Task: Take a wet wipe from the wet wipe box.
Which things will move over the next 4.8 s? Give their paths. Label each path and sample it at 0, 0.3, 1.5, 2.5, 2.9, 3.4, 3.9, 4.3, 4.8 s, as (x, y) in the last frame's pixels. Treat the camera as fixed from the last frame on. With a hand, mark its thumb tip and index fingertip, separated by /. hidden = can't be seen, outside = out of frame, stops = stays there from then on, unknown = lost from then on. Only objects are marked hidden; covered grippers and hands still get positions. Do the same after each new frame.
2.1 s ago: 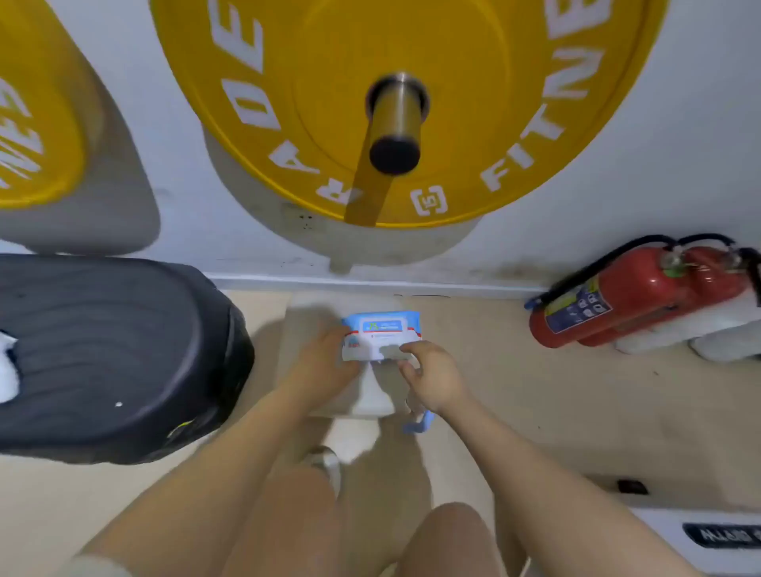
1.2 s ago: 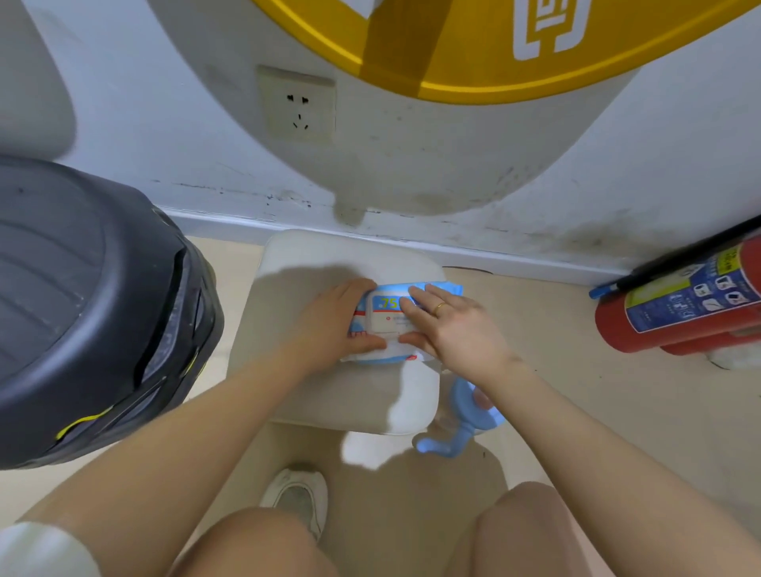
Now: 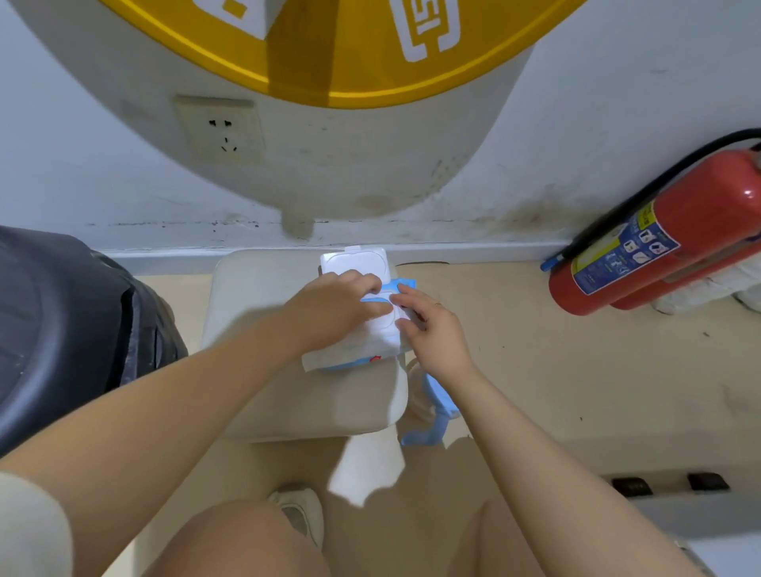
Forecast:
blue and white wet wipe pack: (360, 328) (359, 332) (346, 329) (359, 334) (357, 333) (372, 331) (374, 323) (377, 323) (371, 321)
white wet wipe: hidden hidden hidden hidden hidden (385, 302) (413, 280) (442, 287) (404, 312)
left hand: (388, 316)/(390, 294) (371, 317)/(371, 304) (314, 326)/(320, 324) (343, 326)/(326, 321) (342, 324)/(352, 308) (332, 326)/(343, 318) (351, 333)/(350, 323) (363, 315)/(363, 297) (342, 347)/(347, 326)
right hand: (404, 322)/(391, 298) (401, 319)/(387, 295) (374, 324)/(379, 324) (391, 318)/(390, 326) (376, 309)/(375, 318) (409, 285)/(411, 290) (450, 237)/(451, 246) (462, 260)/(446, 253) (421, 302)/(418, 309)

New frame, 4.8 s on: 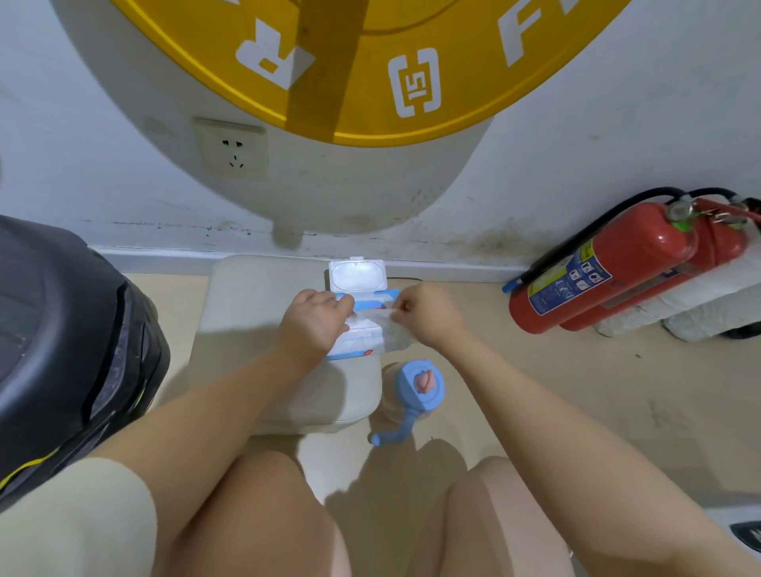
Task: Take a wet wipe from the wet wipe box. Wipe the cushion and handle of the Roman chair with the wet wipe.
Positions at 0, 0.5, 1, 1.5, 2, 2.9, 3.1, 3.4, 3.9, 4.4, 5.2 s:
white wet wipe: (383, 318) (430, 315) (391, 320) (419, 313) (499, 272) hidden hidden hidden hidden hidden hidden
left hand: (326, 347)/(332, 328) (370, 305)/(364, 290) (337, 285)/(335, 246) (370, 342)/(359, 337) (484, 245)/(491, 241) unknown
right hand: (398, 310)/(394, 316) (427, 302)/(440, 311) (385, 316)/(381, 311) (421, 300)/(419, 294) (497, 276)/(510, 271) unknown

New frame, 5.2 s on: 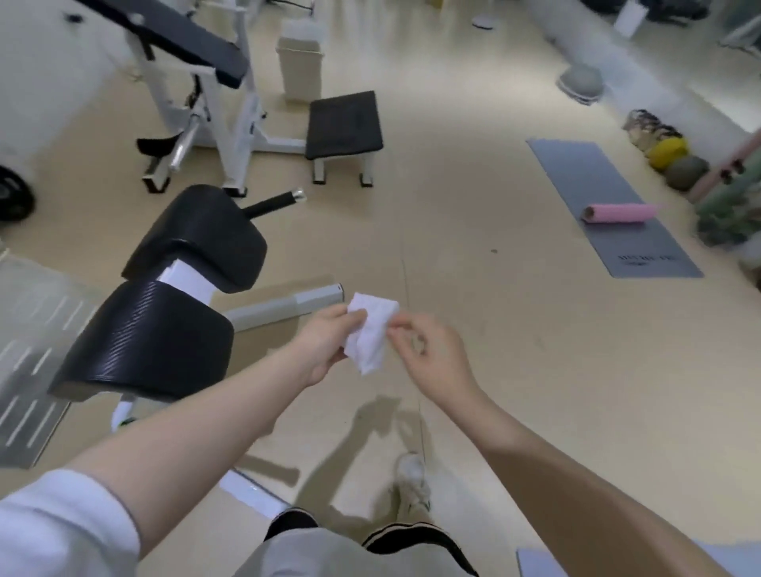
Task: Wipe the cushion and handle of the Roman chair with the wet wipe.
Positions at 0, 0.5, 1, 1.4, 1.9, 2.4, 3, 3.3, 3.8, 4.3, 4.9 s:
white wet wipe: (370, 330) (330, 280) (153, 233) (17, 287) (50, 356) (83, 334) (61, 370) (90, 322) (67, 342) (92, 311) (87, 305)
left hand: (364, 317)/(372, 317) (303, 275)/(314, 272) (150, 256)/(155, 224) outside (64, 363)/(57, 365) (62, 362)/(54, 366) (65, 366)/(57, 376) (63, 364)/(60, 367) (71, 359)/(76, 364) (66, 345)/(69, 357) (75, 349)/(70, 357)
right hand: (386, 327)/(385, 319) (339, 266)/(341, 267) (153, 229)/(152, 236) (24, 279)/(34, 291) (46, 341)/(52, 356) (82, 319)/(85, 335) (60, 351)/(58, 375) (87, 308)/(89, 325) (69, 329)/(70, 348) (103, 300)/(99, 319) (95, 299)/(89, 318)

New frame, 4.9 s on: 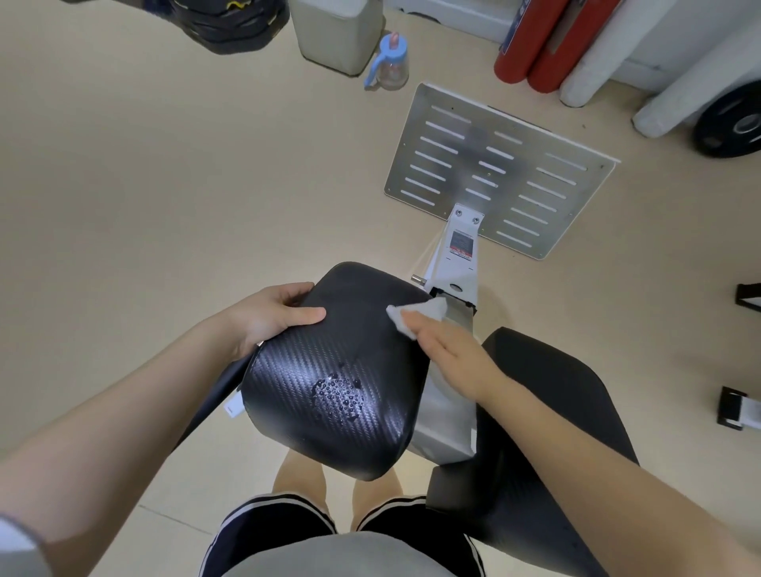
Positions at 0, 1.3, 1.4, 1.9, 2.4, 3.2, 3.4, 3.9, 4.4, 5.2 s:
white wet wipe: (415, 315) (347, 264) (351, 268) (346, 267) (284, 334) (303, 354) (404, 376) (312, 369) (379, 395) (379, 411)
left hand: (331, 319)/(339, 302) (310, 322)/(323, 293) (304, 328)/(325, 293) (297, 337)/(316, 288) (276, 366)/(290, 312) (273, 375)/(284, 337) (273, 401)/(281, 338) (272, 391)/(273, 330) (270, 389)/(269, 328) (217, 387)/(251, 359)
right hand: (415, 331)/(401, 313) (346, 271)/(350, 261) (339, 282)/(340, 269) (325, 279)/(332, 265) (251, 385)/(268, 339) (250, 388)/(282, 351) (378, 384)/(376, 380) (251, 393)/(291, 342) (330, 411)/(343, 397) (312, 414)/(341, 403)

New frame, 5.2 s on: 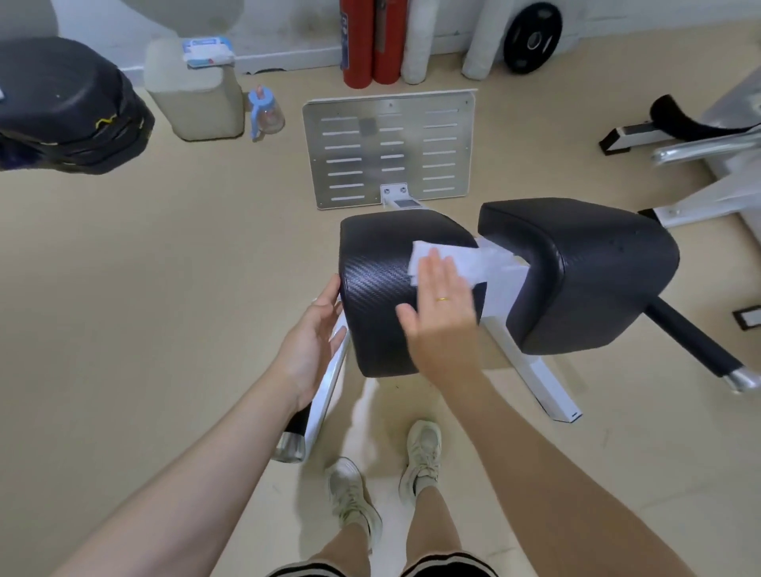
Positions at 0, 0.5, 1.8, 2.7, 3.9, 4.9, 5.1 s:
white wet wipe: (454, 262) (471, 266) (387, 330) (407, 339) (459, 335) (402, 356) (470, 352)
left hand: (331, 302)/(345, 267) (354, 312)/(361, 264) (356, 348)/(359, 314) (362, 358)/(350, 310) (389, 354)/(342, 320) (370, 361)/(355, 330) (359, 374)/(366, 353)
right hand: (408, 297)/(421, 286) (422, 307)/(444, 266) (370, 380)/(371, 340) (380, 371)/(386, 338) (428, 362)/(440, 329) (380, 387)/(386, 354) (435, 369)/(454, 340)

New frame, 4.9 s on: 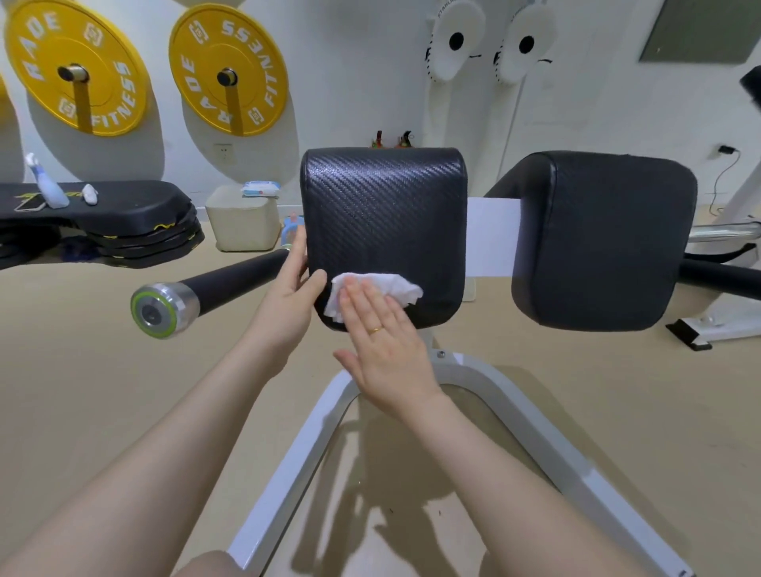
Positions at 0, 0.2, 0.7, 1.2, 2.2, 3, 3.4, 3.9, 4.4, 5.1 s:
white wet wipe: (372, 293) (462, 290) (363, 287) (416, 274) (304, 184) (309, 182) (307, 124) (307, 147) hidden hidden
left hand: (326, 270)/(310, 218) (310, 292)/(320, 253) (289, 281)/(327, 270) (308, 291)/(316, 261) (288, 331)/(304, 316) (330, 203)/(312, 211) (323, 175)/(310, 191) (315, 148)/(313, 164) (322, 168)/(330, 168) (347, 189)/(342, 195)
right hand: (340, 343)/(352, 288) (417, 322)/(440, 277) (330, 337)/(338, 284) (370, 325)/(386, 270) (307, 239)/(320, 233) (293, 165)/(316, 194) (297, 109)/(308, 164) (305, 133)/(308, 168) (321, 204)/(324, 222) (376, 202)/(392, 205)

